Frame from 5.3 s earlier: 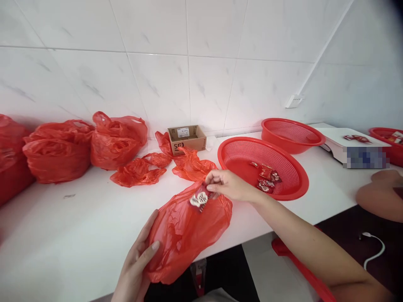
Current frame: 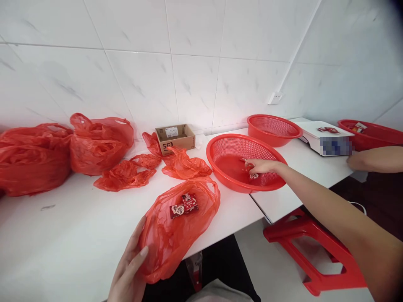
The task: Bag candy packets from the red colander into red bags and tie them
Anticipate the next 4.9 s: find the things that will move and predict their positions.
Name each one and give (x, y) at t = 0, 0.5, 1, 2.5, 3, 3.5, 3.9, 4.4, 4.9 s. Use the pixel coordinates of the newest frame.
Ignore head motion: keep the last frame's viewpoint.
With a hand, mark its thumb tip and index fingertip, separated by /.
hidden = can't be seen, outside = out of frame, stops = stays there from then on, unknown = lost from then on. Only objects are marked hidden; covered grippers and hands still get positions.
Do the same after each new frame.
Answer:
orange and brown candy packets: (252, 171) (205, 182) (192, 185) (182, 223) stops
small wrapped candy: (243, 159) (243, 159) (243, 159) hidden (232, 159) (185, 205) hidden hidden hidden
left hand: (146, 238)/(145, 218) (148, 236)/(146, 215) (143, 240)/(141, 217) (140, 239)/(138, 219) (142, 239)/(138, 218) (144, 239)/(140, 217) (143, 243)/(137, 221) (135, 253)/(128, 230) (133, 260)/(136, 257)
right hand: (247, 172)/(246, 167) (200, 186)/(199, 176) (192, 187)/(191, 187) unknown

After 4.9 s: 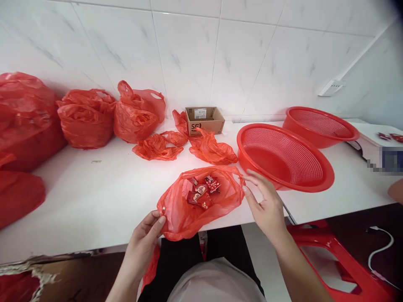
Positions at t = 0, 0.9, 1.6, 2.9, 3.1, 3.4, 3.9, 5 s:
red plastic bag: (199, 201) (195, 176) (198, 169) (185, 188) (184, 182) (185, 170) (192, 192) (188, 183)
left hand: (165, 217)/(166, 216) (130, 127)/(130, 103) (127, 112)/(134, 126) (193, 124)/(191, 142) (196, 141)/(196, 153) (181, 151)/(194, 151) (169, 169)/(173, 170) (176, 174)/(172, 176)
right hand: (243, 189)/(241, 177) (275, 91)/(289, 69) (248, 104)/(245, 92) (200, 136)/(191, 126) (201, 143)/(196, 135) (195, 132)/(182, 132) (203, 151)/(207, 161) (201, 168)/(201, 167)

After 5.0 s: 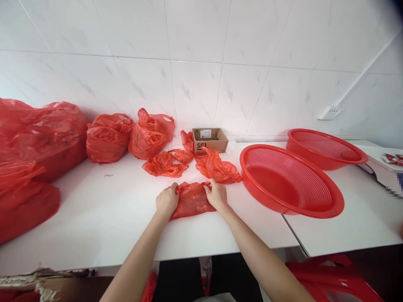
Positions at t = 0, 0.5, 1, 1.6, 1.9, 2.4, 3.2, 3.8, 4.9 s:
red plastic bag: (192, 200) (194, 208) (192, 216) (198, 216) (201, 215) (203, 221) (197, 225) (201, 231) (197, 231)
left hand: (181, 191)/(177, 192) (177, 199)/(177, 201) (166, 214)/(164, 227) (196, 194)/(204, 197) (195, 191)/(200, 187) (206, 200)/(206, 200) (187, 192)/(189, 196) (189, 191)/(191, 198) (199, 208)/(196, 208)
right hand: (205, 186)/(205, 185) (207, 192)/(212, 195) (211, 190)/(216, 197) (211, 191)/(214, 197) (212, 185)/(216, 193) (192, 192)/(193, 193) (199, 202)/(198, 206) (197, 223)/(190, 214) (207, 206)/(209, 207)

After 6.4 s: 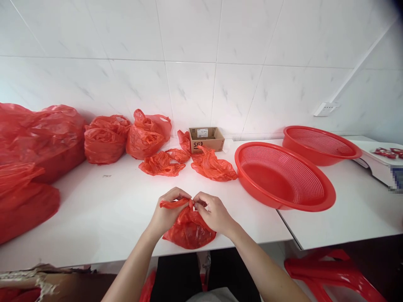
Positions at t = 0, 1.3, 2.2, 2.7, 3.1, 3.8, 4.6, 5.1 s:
red plastic bag: (190, 226) (187, 229) hidden hidden hidden (117, 166) stops
red plastic colander: (321, 145) (321, 145) (321, 145) (321, 145) (321, 145) (321, 145) (326, 141) (321, 110)
left hand: (189, 201)/(190, 202) (160, 190)/(160, 179) unknown
right hand: (196, 204)/(192, 207) (200, 214)/(198, 218) (213, 202)/(212, 208) (209, 204)/(209, 209) (209, 203)/(206, 207) (320, 147)/(313, 143) (310, 159)/(310, 159) (301, 143)/(302, 140)

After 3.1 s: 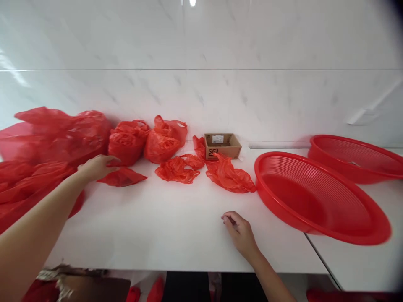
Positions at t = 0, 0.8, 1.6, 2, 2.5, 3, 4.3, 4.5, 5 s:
red plastic colander: (357, 158) (357, 158) (369, 160) (361, 127) (229, 217) (277, 178) (392, 149) (362, 130) (228, 215)
right hand: (226, 218)/(223, 221) (374, 166)/(362, 160) (347, 175)/(347, 175) (341, 158)/(342, 154) (386, 158)/(371, 150) (356, 197)/(344, 200) (354, 161)/(355, 156) (339, 157)/(338, 153) outside

